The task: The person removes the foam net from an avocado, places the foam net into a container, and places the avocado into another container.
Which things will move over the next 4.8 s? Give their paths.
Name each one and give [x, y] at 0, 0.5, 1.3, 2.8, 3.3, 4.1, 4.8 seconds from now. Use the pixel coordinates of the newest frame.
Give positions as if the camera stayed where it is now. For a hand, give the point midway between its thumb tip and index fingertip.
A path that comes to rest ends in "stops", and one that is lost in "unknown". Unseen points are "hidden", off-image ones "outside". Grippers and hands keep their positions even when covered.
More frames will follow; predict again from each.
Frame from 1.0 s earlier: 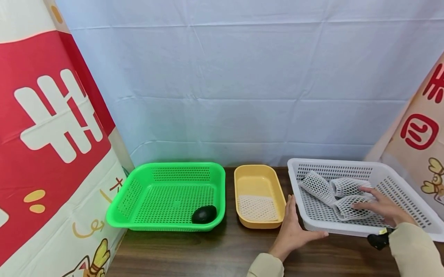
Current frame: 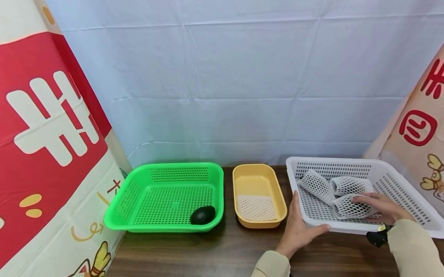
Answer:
dark green avocado: [352, 206] [351, 207] [351, 207] [356, 190] [355, 187] [347, 187] [329, 200]
white foam net: [352, 206] [351, 207] [351, 207] [356, 190] [355, 187] [347, 187] [329, 200]
right hand: [361, 198] [359, 200] [358, 201] [366, 185] [369, 183] [358, 184] [339, 191]

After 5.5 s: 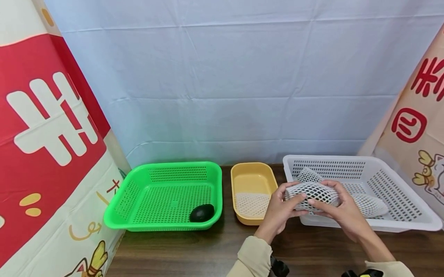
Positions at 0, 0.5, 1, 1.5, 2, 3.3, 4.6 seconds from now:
dark green avocado: [310, 196] [302, 195] [292, 197] [281, 203] [272, 212] [257, 250] [250, 258]
white foam net: [311, 196] [302, 195] [292, 197] [281, 203] [272, 212] [257, 250] [251, 257]
left hand: [306, 188] [296, 187] [283, 188] [273, 195] [264, 203] [251, 240] [242, 249]
right hand: [320, 192] [320, 186] [313, 188] [303, 195] [292, 204] [274, 244] [268, 253]

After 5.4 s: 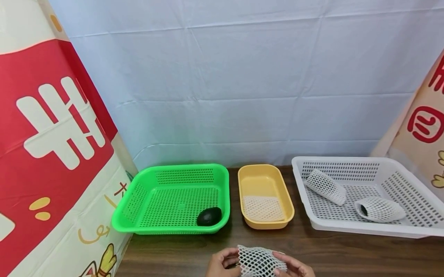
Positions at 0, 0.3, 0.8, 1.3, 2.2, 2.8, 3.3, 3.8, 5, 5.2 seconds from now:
dark green avocado: [257, 263] [256, 264] [255, 263] [249, 263] [240, 260] [223, 259] [207, 246] [197, 219] [185, 203] [187, 206]
white foam net: [261, 262] [261, 262] [264, 262] [271, 263] [281, 263] [285, 257] [280, 236] [275, 212] [264, 191] [263, 190]
left hand: [247, 260] [249, 262] [251, 258] [251, 256] [244, 252] [228, 250] [213, 239] [204, 215] [193, 201] [195, 204]
right hand: [278, 259] [279, 259] [282, 258] [287, 257] [297, 259] [302, 254] [298, 234] [293, 212] [280, 187] [276, 186]

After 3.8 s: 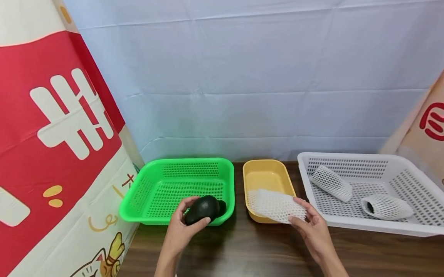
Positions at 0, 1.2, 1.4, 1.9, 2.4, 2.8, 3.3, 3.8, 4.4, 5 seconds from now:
dark green avocado: [203, 211] [186, 197] [189, 199] [189, 202] [191, 204] [193, 204] [195, 204] [196, 203] [193, 206] [190, 209]
white foam net: [279, 207] [269, 186] [268, 186] [264, 187] [263, 183] [261, 184] stops
left hand: [209, 208] [199, 194] [200, 197] [200, 202] [202, 205] [203, 206] [204, 206] [203, 205] [203, 200] [202, 197]
right hand: [297, 208] [284, 183] [281, 181] [277, 184] [275, 182] [268, 188] [265, 199] [265, 202] [264, 200] [269, 181]

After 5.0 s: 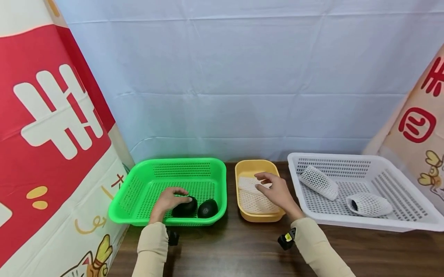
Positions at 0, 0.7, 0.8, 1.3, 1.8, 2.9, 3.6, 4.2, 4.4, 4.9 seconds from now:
dark green avocado: [185, 207] [177, 188] stops
left hand: [195, 196] [204, 181] [207, 181] [219, 185] [227, 185] [239, 187] [260, 186] [275, 193] [279, 195] [289, 199]
right hand: [260, 180] [271, 178] [274, 178] [286, 177] [298, 178] [316, 182] [330, 182] [342, 184] [345, 185] [356, 188]

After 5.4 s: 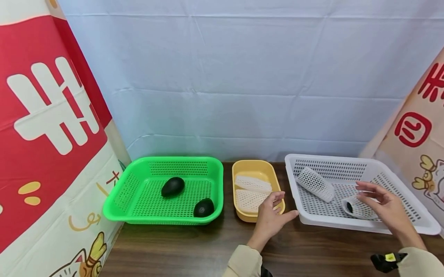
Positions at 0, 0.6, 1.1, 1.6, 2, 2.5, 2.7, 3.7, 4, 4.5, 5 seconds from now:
avocado in white foam net: [363, 207] [363, 207] [363, 207] [363, 207] [368, 205] [362, 205] [359, 205] [356, 204] [358, 200] [361, 197] [367, 194]
left hand: [296, 202] [302, 201] [305, 199] [313, 199] stops
right hand: [361, 190] [371, 188] [376, 182] [373, 185] [368, 189] [369, 192] [364, 194] [357, 199] [358, 196] [359, 192] [365, 188]

